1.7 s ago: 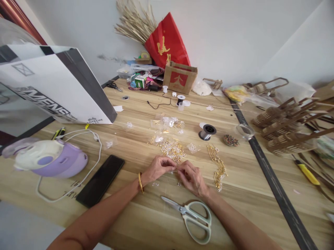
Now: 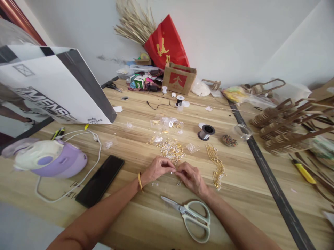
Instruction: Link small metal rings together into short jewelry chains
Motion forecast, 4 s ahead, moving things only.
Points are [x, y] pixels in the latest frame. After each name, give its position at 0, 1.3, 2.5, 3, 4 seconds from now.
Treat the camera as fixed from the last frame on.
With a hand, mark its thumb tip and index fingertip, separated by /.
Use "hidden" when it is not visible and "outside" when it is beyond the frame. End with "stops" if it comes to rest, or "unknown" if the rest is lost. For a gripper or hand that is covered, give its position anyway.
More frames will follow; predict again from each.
thin jewelry chain with small links: [174, 172] [176, 172] [176, 172] [177, 169] [181, 171]
left hand: [177, 172]/[175, 171] [176, 171]/[176, 172] [176, 171]/[174, 172] [175, 163]/[174, 165] [178, 161]/[178, 164]
right hand: [177, 174]/[177, 174] [178, 172]/[176, 173] [179, 175]/[178, 170] [182, 167]/[179, 168] [186, 159]/[184, 159]

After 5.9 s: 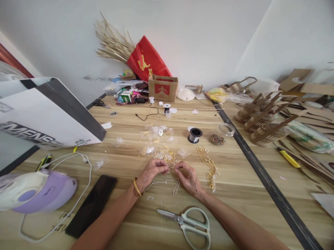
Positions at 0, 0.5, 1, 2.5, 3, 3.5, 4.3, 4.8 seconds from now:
left hand: [170, 169]/[168, 168] [170, 172]/[169, 171] [168, 169]/[168, 168] [164, 167]/[165, 168] [164, 164]/[164, 167] [159, 159]/[158, 163] [140, 149]/[139, 151] [145, 154]/[145, 154]

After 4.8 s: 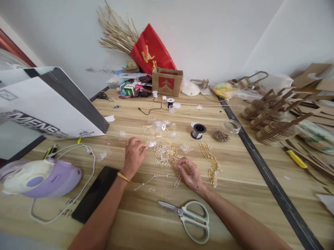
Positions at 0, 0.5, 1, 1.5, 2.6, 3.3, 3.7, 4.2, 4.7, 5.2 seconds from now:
left hand: [147, 148]/[147, 148] [170, 164]/[171, 166] [171, 164]/[171, 166] [171, 164]/[171, 167] [170, 163]/[169, 163] [172, 166]/[171, 166] stops

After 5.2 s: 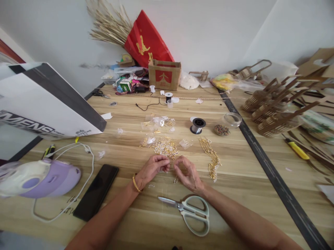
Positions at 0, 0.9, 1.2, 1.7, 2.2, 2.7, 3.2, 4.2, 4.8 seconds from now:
left hand: [171, 163]/[170, 163] [171, 164]/[171, 166] [172, 164]/[171, 167] [172, 166]/[172, 167] [172, 165]/[172, 166] [171, 163]/[172, 165] [170, 161]/[171, 163] [175, 159]/[174, 160] [177, 155]/[176, 158]
right hand: [176, 166]/[175, 168] [173, 167]/[172, 167] [173, 169]/[173, 166] [176, 166]/[174, 164] [174, 166]/[172, 166] [175, 165]/[172, 165] [177, 161]/[175, 163] [184, 151]/[184, 154] [183, 152]/[184, 154]

